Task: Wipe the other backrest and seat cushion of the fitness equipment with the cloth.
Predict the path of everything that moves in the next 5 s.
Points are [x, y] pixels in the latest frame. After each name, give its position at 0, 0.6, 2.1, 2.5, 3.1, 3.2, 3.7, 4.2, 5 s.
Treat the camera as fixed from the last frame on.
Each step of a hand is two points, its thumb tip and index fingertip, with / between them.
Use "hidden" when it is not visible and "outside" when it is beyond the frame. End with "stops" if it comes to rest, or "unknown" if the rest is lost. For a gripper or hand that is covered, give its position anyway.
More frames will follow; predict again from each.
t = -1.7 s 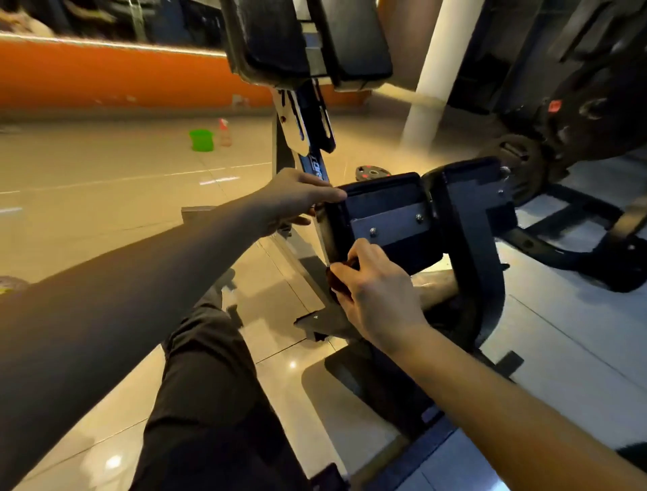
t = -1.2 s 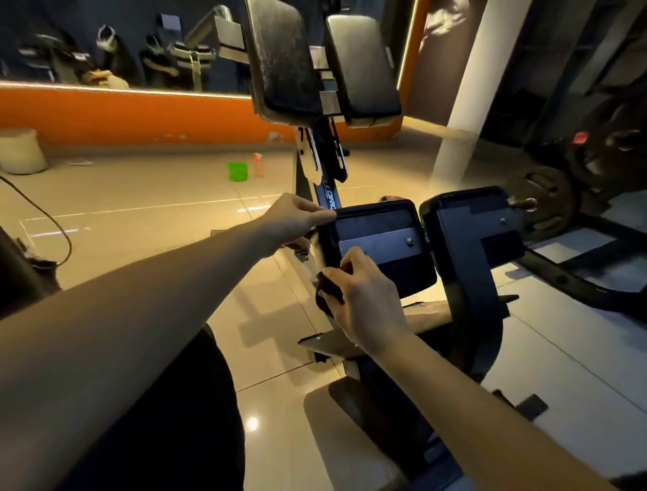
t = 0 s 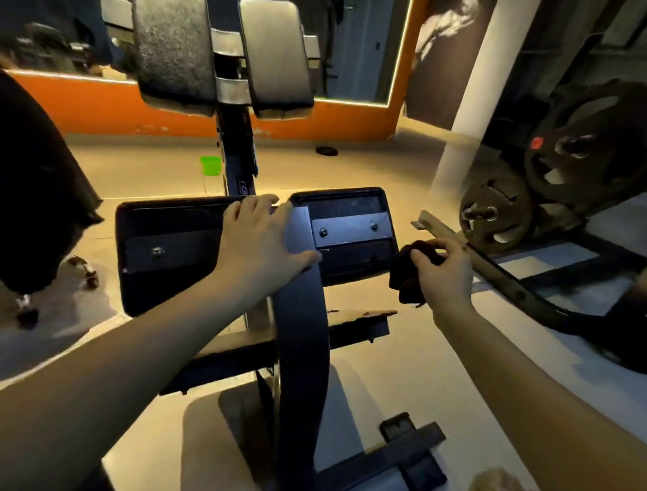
dark red cloth: [410, 271] [399, 255] [400, 212] [391, 200] [400, 236] [406, 251] [402, 219] [389, 188] [370, 179]
left hand: [322, 250]/[288, 201] [371, 269]/[344, 207] [401, 232]/[357, 213] [399, 230]/[355, 215] [399, 231]/[357, 212] [400, 231]/[357, 212] [398, 232]/[357, 216] [396, 221]/[355, 217] [398, 201]/[363, 203]
right hand: [413, 250]/[422, 241] [404, 238]/[397, 232] [397, 210]/[392, 198] [391, 198]/[386, 191] [399, 239]/[394, 228] [407, 256]/[401, 244] [399, 216]/[397, 209] [388, 186]/[383, 177] [368, 173]/[363, 168]

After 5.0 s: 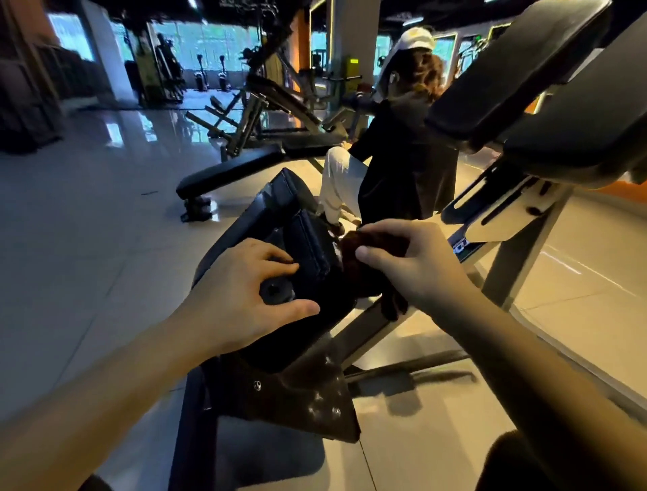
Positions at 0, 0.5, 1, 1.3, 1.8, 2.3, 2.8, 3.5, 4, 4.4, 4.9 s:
dark red cloth: [370, 263] [343, 230] [331, 221] [354, 268] [348, 265] [341, 248] [337, 230] [336, 231] [333, 234] [324, 223] [316, 216]
left hand: [318, 306]/[303, 260] [323, 299]/[304, 263] [325, 292]/[300, 272] [377, 307]/[305, 280] [367, 298]/[308, 284] [358, 298]/[310, 281] [364, 299]/[304, 282] [361, 304]/[298, 287] [375, 295]/[305, 291] [371, 297]/[301, 285] [370, 304]/[301, 282]
right hand: [357, 245]/[352, 230] [328, 219]/[324, 210] [318, 211]/[312, 200] [348, 266]/[330, 248] [347, 253]/[327, 235] [339, 236]/[323, 219] [332, 226]/[320, 213] [334, 228]/[322, 220] [334, 225]/[323, 221] [326, 210]/[316, 203] [319, 204]/[309, 200]

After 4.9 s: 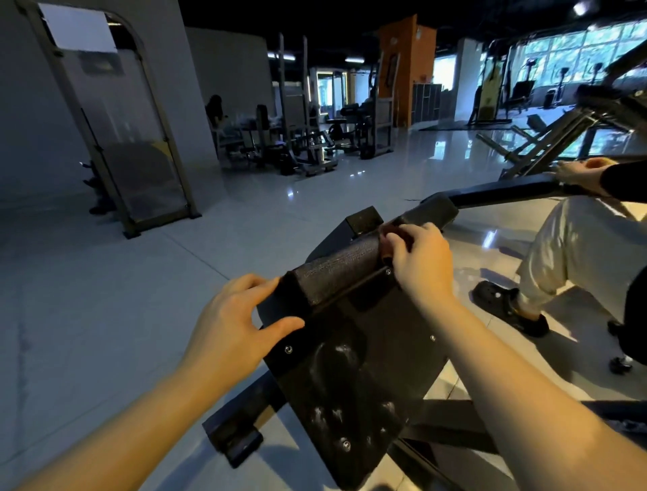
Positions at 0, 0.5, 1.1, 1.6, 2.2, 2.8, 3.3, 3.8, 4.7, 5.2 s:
dark red cloth: [390, 241] [377, 245] [362, 241] [368, 246] [309, 283] [350, 278] [394, 266] [311, 276] [425, 285] [419, 212]
left hand: [302, 321]/[285, 273] [306, 319]/[287, 271] [304, 318]/[288, 273] [304, 318]/[290, 271] [305, 319]/[297, 281] [299, 325]/[284, 268] [300, 319]/[286, 270] [300, 319]/[288, 273] stops
right hand: [391, 229]/[396, 223] [375, 233]/[383, 225] [359, 229]/[365, 224] [368, 233]/[375, 227] [308, 270]/[311, 252] [352, 266]/[354, 245] [393, 254]/[395, 239] [313, 269]/[313, 250] [420, 267]/[421, 262] [425, 204]/[439, 185]

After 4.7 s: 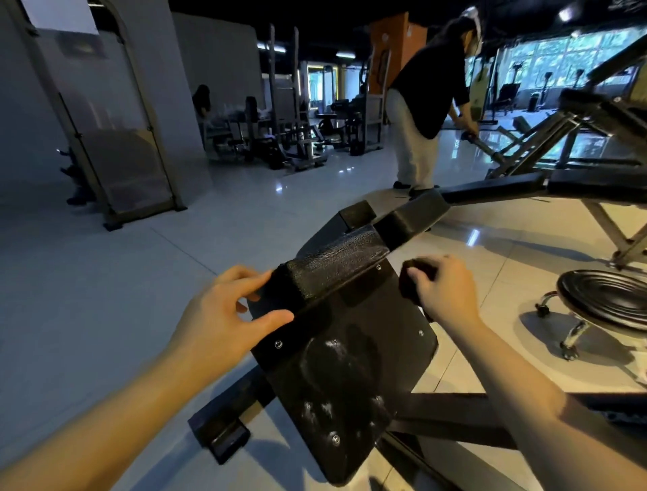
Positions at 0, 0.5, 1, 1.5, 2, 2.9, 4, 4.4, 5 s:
dark red cloth: [414, 279] [411, 206] [383, 243] [310, 260] [298, 248] [365, 228] [339, 302] [335, 271] [349, 268]
left hand: [288, 316]/[281, 266] [289, 314]/[282, 267] [287, 308]/[281, 266] [283, 309]/[280, 269] [283, 312]/[281, 271] [283, 307]/[277, 265] [262, 294]/[272, 274] [321, 289]/[313, 246] [328, 244]/[327, 230]
right hand: [411, 262]/[411, 256] [417, 199]/[431, 180] [369, 237]/[389, 225] [321, 274]/[317, 248] [311, 252]/[304, 235] [359, 224]/[356, 229] [345, 242]/[333, 253] [369, 224]/[360, 212] [351, 255]/[354, 240]

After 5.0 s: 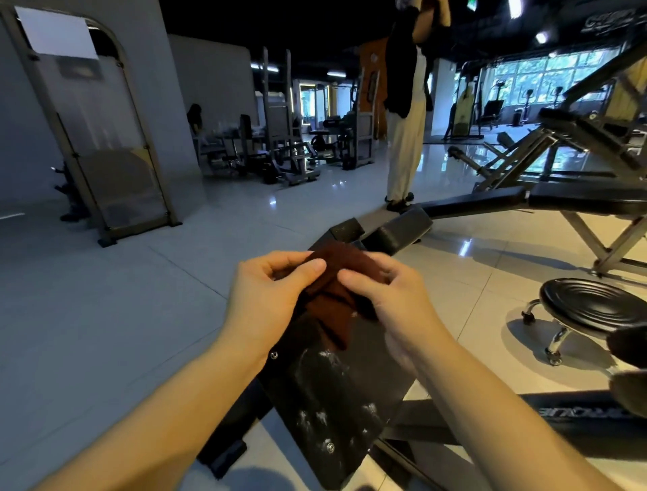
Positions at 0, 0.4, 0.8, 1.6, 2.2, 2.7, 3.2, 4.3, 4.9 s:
dark red cloth: [339, 283] [348, 261] [379, 250] [363, 360] [328, 350] [352, 311] [334, 335] [289, 353] [308, 334]
left hand: [319, 263]/[318, 250] [300, 313]/[288, 270] [290, 322]/[284, 272] [268, 366]/[265, 357] [267, 398]/[271, 360] [282, 334]/[259, 288] [289, 327]/[272, 281] stops
right hand: [340, 273]/[343, 259] [342, 269]/[342, 244] [381, 245]/[378, 234] [373, 352]/[368, 345] [332, 344]/[331, 338] [361, 301]/[360, 298] [342, 320]/[344, 328] [302, 329]/[306, 318] [322, 317]/[327, 304]

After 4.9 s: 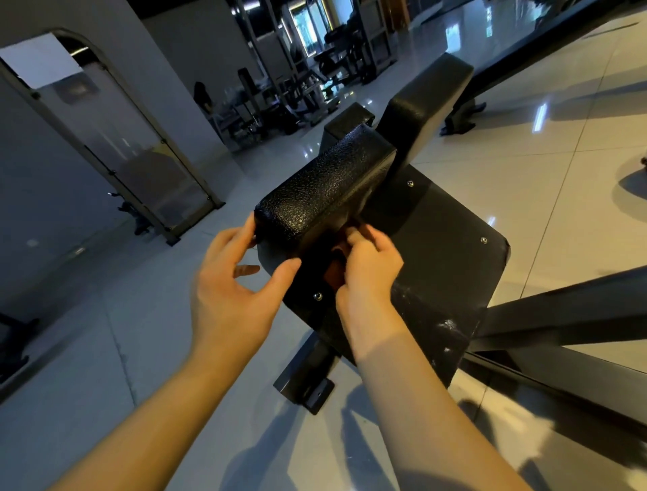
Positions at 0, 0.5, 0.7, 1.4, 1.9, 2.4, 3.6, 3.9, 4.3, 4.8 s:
dark red cloth: [339, 261] [368, 207] [363, 226] [351, 229] [332, 252] [307, 281] [390, 187] [308, 294] [314, 278] [294, 301]
left hand: [295, 258]/[261, 206] [293, 245]/[262, 207] [292, 246]/[261, 206] [291, 245]/[261, 206] [290, 246]/[263, 207] stops
right hand: [349, 238]/[351, 221] [379, 192]/[384, 177] [361, 218]/[361, 207] [369, 209]/[371, 196] [337, 239]/[344, 226] [317, 261]/[322, 249] [398, 174]/[402, 167] [322, 265]/[321, 250] [322, 267]/[324, 252] [318, 277]/[316, 258]

